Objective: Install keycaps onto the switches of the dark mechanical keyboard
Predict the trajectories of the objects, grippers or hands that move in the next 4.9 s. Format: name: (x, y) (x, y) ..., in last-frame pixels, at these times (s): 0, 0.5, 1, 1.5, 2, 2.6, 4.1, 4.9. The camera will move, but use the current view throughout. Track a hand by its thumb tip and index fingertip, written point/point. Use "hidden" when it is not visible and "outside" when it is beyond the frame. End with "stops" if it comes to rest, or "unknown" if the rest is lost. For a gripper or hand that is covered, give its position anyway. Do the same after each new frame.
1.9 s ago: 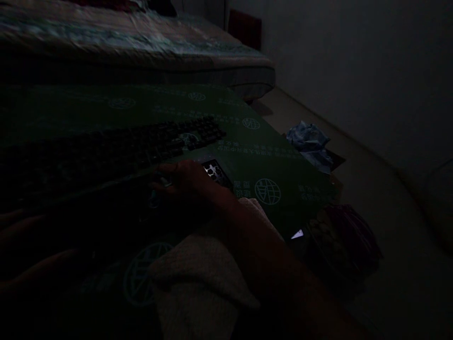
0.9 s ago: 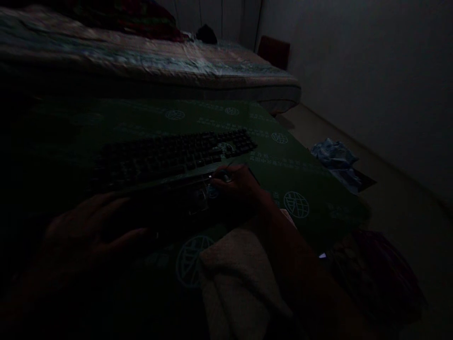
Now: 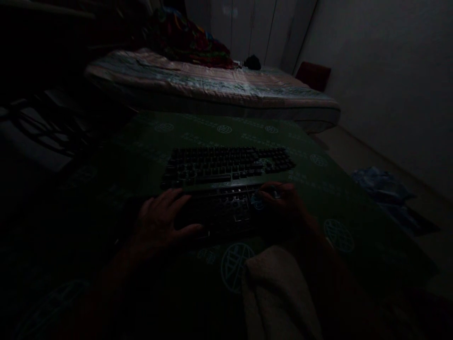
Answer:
dark cloth with light-blue pattern: (260, 200) (263, 198) (267, 200) (261, 206) (255, 209) (252, 210) (247, 212) (244, 220)
right hand: (260, 193)/(259, 194) (263, 193)/(263, 193) (264, 194)/(265, 194) (262, 199)/(263, 199) (254, 205)/(253, 204) (250, 203)/(249, 204) (245, 205)/(244, 207) (244, 212)/(243, 212)

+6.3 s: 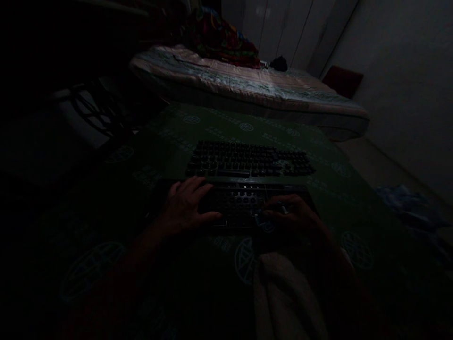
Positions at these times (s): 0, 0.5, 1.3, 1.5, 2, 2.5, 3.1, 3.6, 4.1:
dark cloth with light-blue pattern: (266, 220) (259, 222) (254, 218) (255, 224) (261, 224) (261, 225) (270, 221) (264, 223) (270, 221)
right hand: (261, 214)/(260, 214) (259, 219)/(257, 218) (254, 215)/(251, 217) (251, 222)/(249, 224) (259, 219)/(256, 220) (263, 219)/(261, 219) (265, 213)/(264, 214) (264, 216)/(262, 216) (267, 212)/(266, 214)

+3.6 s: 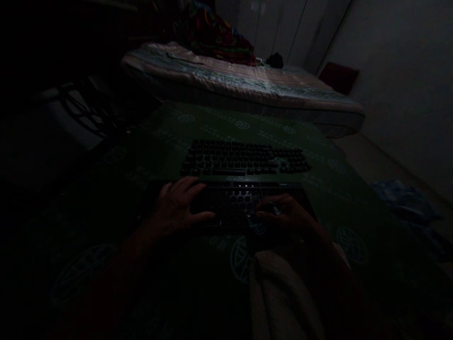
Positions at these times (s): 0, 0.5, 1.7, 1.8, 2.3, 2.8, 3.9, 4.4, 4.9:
dark cloth with light-blue pattern: (259, 222) (266, 220) (273, 221) (278, 214) (271, 218) (263, 216) (276, 195) (276, 195) (272, 215)
left hand: (212, 213)/(204, 188) (212, 213)/(204, 187) (211, 212)/(205, 187) (211, 213)/(206, 187) (212, 213)/(205, 188) (212, 214)/(208, 193) (244, 218)/(246, 217) (247, 214)/(247, 214) (248, 213)/(250, 211)
right hand: (259, 214)/(258, 215) (262, 211)/(262, 212) (268, 212)/(269, 214) (272, 206)/(273, 208) (266, 208)/(267, 209) (260, 207)/(260, 207) (276, 185)/(277, 188) (276, 185)/(278, 188) (267, 204)/(268, 204)

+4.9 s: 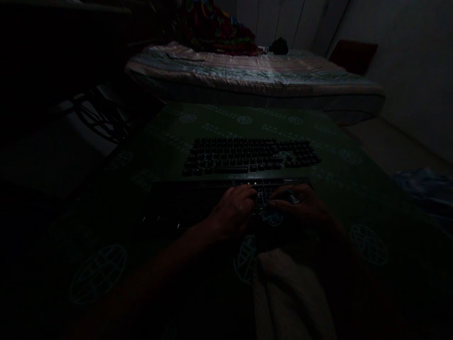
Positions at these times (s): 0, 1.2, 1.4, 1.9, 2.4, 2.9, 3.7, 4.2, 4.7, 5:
dark cloth with light-blue pattern: (275, 213) (275, 198) (276, 198) (278, 196) (290, 188) (289, 188) (287, 189) stops
left hand: (250, 211)/(253, 210) (252, 217)/(250, 219) (251, 217)/(248, 220) (251, 216)/(248, 218) (266, 216)/(262, 218) (270, 217)/(270, 215) (253, 207)/(257, 208) (253, 215)/(254, 213) (263, 208)/(261, 206) (260, 203)/(259, 203)
right hand: (269, 202)/(271, 203) (273, 188)/(276, 190) (274, 188)/(276, 190) (277, 186)/(280, 189) (290, 178)/(292, 181) (290, 178)/(292, 181) (288, 180)/(290, 182) stops

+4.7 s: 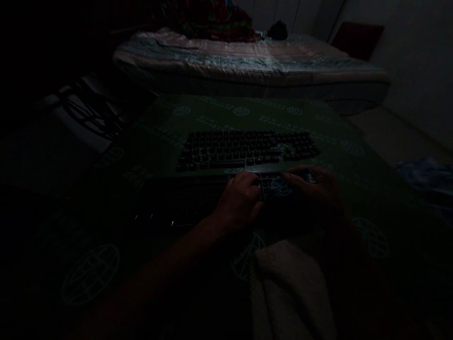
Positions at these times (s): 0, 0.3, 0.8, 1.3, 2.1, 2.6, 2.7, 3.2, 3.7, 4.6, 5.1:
dark cloth with light-blue pattern: (282, 186) (283, 186) (282, 187) (264, 214) (265, 215) (263, 217) (260, 220) (271, 204) (281, 193) stops
left hand: (260, 204)/(258, 201) (256, 198)/(255, 198) (239, 205)/(240, 198) (245, 207)/(242, 199) (243, 207)/(244, 200) (243, 206)/(244, 199) (243, 206)/(244, 199) (242, 205)/(244, 199) (243, 204)/(244, 198) (253, 224)/(260, 208) (254, 224)/(259, 208)
right hand: (283, 176)/(286, 179) (284, 176)/(286, 178) (282, 177)/(285, 179) (259, 202)/(259, 203) (258, 205)/(259, 204) (258, 207)/(259, 207) (257, 210)/(257, 210) (266, 196)/(267, 196) (276, 185)/(278, 185) stops

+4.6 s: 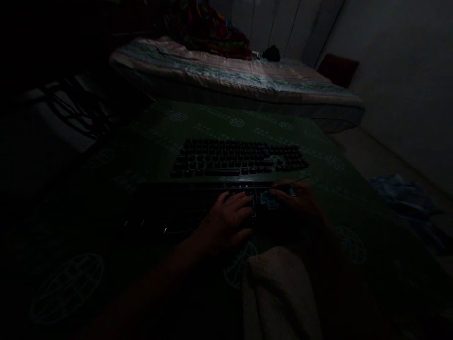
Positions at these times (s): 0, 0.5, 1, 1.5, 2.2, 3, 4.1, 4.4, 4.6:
dark cloth with light-blue pattern: (272, 199) (273, 202) (273, 198) (269, 197) (274, 196) (280, 196) (279, 211) stops
right hand: (270, 192)/(271, 192) (272, 193)/(274, 193) (269, 190)/(270, 192) (269, 190)/(269, 191) (273, 188)/(275, 190) (278, 188)/(280, 189) (275, 204)/(278, 202) (277, 207)/(280, 206) (276, 208)/(279, 207)

